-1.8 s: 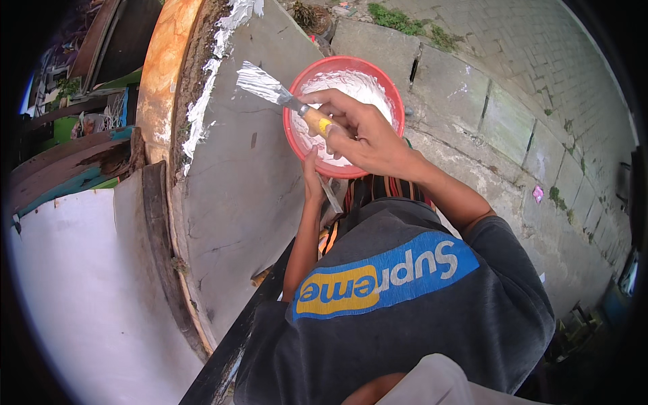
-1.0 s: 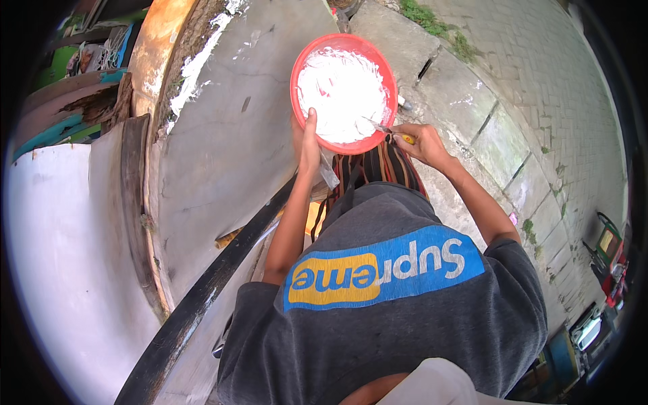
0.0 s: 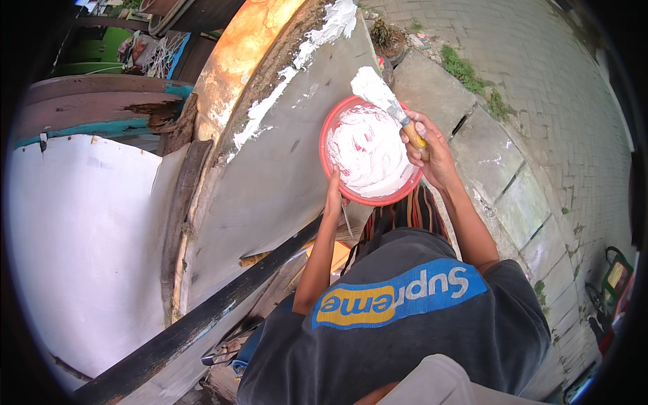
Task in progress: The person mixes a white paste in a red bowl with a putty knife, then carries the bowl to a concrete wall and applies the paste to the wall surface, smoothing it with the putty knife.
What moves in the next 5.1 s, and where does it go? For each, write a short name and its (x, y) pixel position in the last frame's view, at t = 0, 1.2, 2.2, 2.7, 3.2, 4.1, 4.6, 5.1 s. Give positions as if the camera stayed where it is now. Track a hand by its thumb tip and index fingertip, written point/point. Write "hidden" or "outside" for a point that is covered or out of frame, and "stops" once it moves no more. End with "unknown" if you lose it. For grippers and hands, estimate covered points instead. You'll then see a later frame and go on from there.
red bowl of white paste: (372, 151) (378, 158) (382, 161) (383, 165) (383, 164) (384, 167) (386, 167) (392, 161)
putty knife with yellow wooden handle: (398, 114) (287, 89) (303, 82) (287, 117) (279, 132) (305, 105) (321, 92) (344, 60)
left hand: (333, 165)/(349, 173) (339, 175)/(348, 177) (344, 173)/(346, 163) (344, 174)/(345, 165) (344, 175)/(342, 162) (349, 176)/(348, 163) (350, 175)/(352, 165) (357, 174)/(360, 172)
right hand: (417, 124)/(401, 112) (274, 124)/(287, 89) (283, 121)/(299, 84) (287, 152)/(284, 117) (288, 169)/(279, 135) (314, 138)/(299, 107) (340, 117)/(316, 96) (361, 90)/(338, 66)

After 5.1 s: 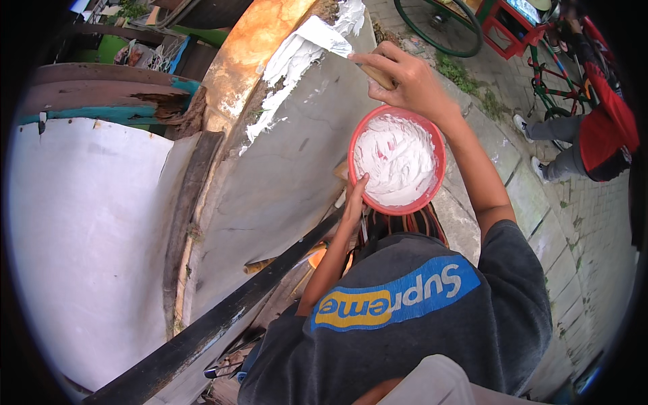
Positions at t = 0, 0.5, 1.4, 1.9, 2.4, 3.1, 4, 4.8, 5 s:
red bowl of white paste: (397, 160) (402, 156) (398, 150) (397, 152) (400, 155) (400, 154) (403, 141) (406, 140) (399, 145)
putty knife with yellow wooden handle: (353, 56) (348, 57) (355, 42) (353, 47) (320, 84) (331, 73) (439, 121) (422, 180) (420, 168)
wide metal scraper: hidden hidden (371, 219) hidden hidden hidden (382, 217) (393, 213) (385, 219)
left hand: (364, 174)/(365, 173) (369, 171)/(372, 168) (367, 169)/(374, 173) (368, 175)/(371, 173) (370, 175)/(370, 172) (369, 175)/(371, 175) (367, 158)/(372, 155) (384, 151)/(364, 146) (367, 161)/(367, 158)
right hand: (370, 86)/(349, 62) (369, 84)/(347, 61) (380, 65)/(362, 42) (378, 68)/(357, 47) (354, 91)/(326, 82) (363, 84)/(338, 68) (458, 132)/(449, 119) (426, 181)/(421, 179) (430, 165)/(421, 168)

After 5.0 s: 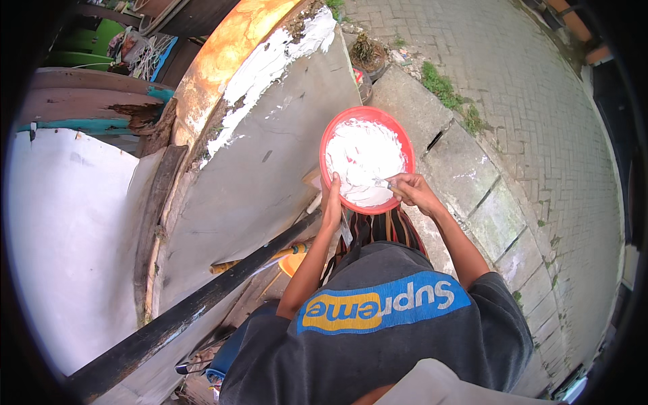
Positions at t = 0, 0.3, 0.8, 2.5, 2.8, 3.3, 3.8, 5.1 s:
putty knife with yellow wooden handle: (385, 184) (380, 115) (317, 59) (319, 58) (339, 39) (332, 42) (343, 26) (336, 34)
left hand: (332, 174)/(335, 170) (320, 172)/(340, 184) (325, 179)/(333, 180) (335, 181)/(338, 178) (337, 179)/(339, 176) stops
right hand: (395, 182)/(386, 184) (401, 123)/(383, 117) (334, 87)/(323, 65) (350, 80)/(321, 62) (362, 66)/(338, 45) (358, 66)/(332, 48) (361, 57)/(346, 32) (366, 62)/(336, 38)

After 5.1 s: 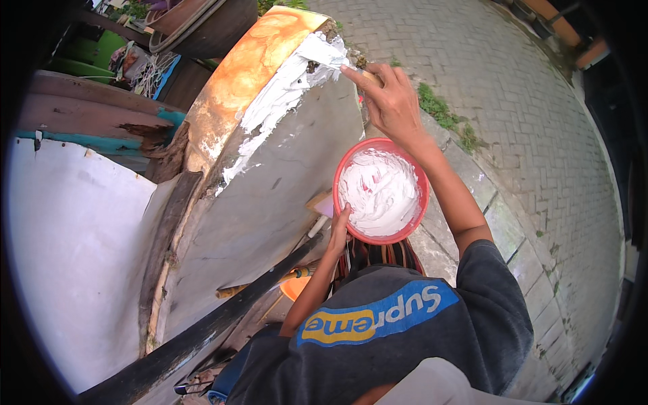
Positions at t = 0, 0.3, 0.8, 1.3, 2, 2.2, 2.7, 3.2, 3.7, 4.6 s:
red bowl of white paste: (381, 190) (380, 190) (380, 188) (382, 189) (381, 191) (381, 191) (381, 189) (378, 171) (383, 156) (389, 168)
putty knife with yellow wooden handle: (344, 64) (356, 56) (369, 39) (362, 50) (341, 69) (333, 80) (365, 45) (423, 165) (440, 205) (420, 200)
wide metal scraper: hidden hidden hidden hidden hidden hidden hidden (353, 245) (366, 230) (369, 234)
left hand: (346, 205)/(347, 201) (346, 205)/(345, 200) (346, 203)/(345, 199) (348, 203)/(347, 198) (348, 204)/(346, 197) (347, 204)/(345, 197) (347, 203)/(345, 197) (339, 188)/(354, 192) (350, 177)/(356, 178) (367, 183)/(348, 167)
right hand: (372, 91)/(345, 69) (378, 80)/(355, 59) (391, 65)/(371, 45) (383, 73)/(361, 54) (365, 92)/(338, 73) (360, 103)/(331, 85) (386, 68)/(369, 49) (439, 179)/(428, 166) (451, 220)/(441, 207) (432, 197)/(423, 200)

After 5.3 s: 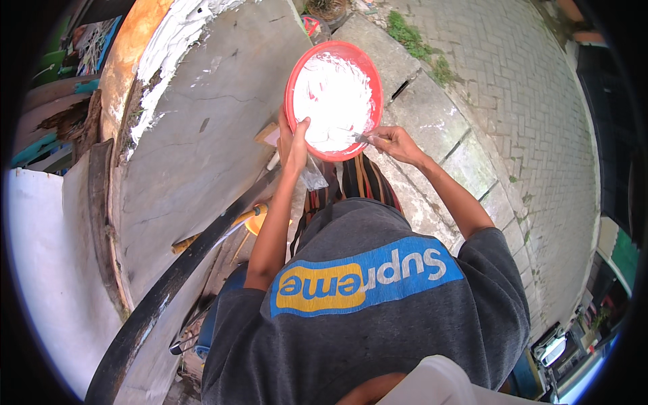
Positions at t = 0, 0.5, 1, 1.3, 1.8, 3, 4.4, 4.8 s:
red bowl of white paste: (334, 100) (322, 96) (323, 98) (324, 105) (321, 106) (324, 113) (325, 110) (328, 110)
putty knife with yellow wooden handle: (361, 139) (365, 90) outside outside outside (245, 15) outside outside
wide metal scraper: (314, 176) (306, 173) (308, 177) (304, 179) (296, 181) stops
left hand: (307, 119)/(287, 102) (279, 114)/(294, 114) (281, 119)/(292, 117) (285, 122)/(290, 121) (280, 122)/(287, 123) (285, 123)/(289, 120) stops
right hand: (371, 139)/(366, 138) (378, 83)/(356, 83) outside (282, 0)/outside (247, 15)/outside (255, 48)/(244, 14) (292, 4)/outside outside

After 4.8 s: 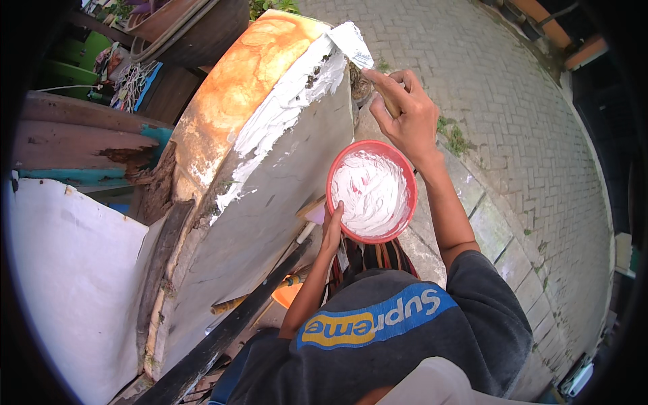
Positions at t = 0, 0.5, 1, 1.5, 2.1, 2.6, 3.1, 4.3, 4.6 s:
putty knife with yellow wooden handle: (368, 70) (363, 69) (369, 64) (342, 70) (329, 77) (309, 105) (331, 110) (281, 133) (271, 170)
left hand: (338, 203)/(334, 195) (336, 202)/(332, 194) (336, 203)/(337, 199) (332, 205)/(336, 203) (332, 206)/(335, 201) (331, 211)/(338, 211) (330, 204)/(337, 203) (329, 210)/(331, 209) (333, 211)/(326, 204)
right hand: (378, 98)/(368, 74) (371, 96)/(363, 73) (377, 89)/(371, 68) (336, 99)/(341, 75) (314, 106)/(332, 71) (289, 148)/(310, 105) (317, 142)/(334, 106) (260, 170)/(280, 130) (259, 209)/(273, 163)

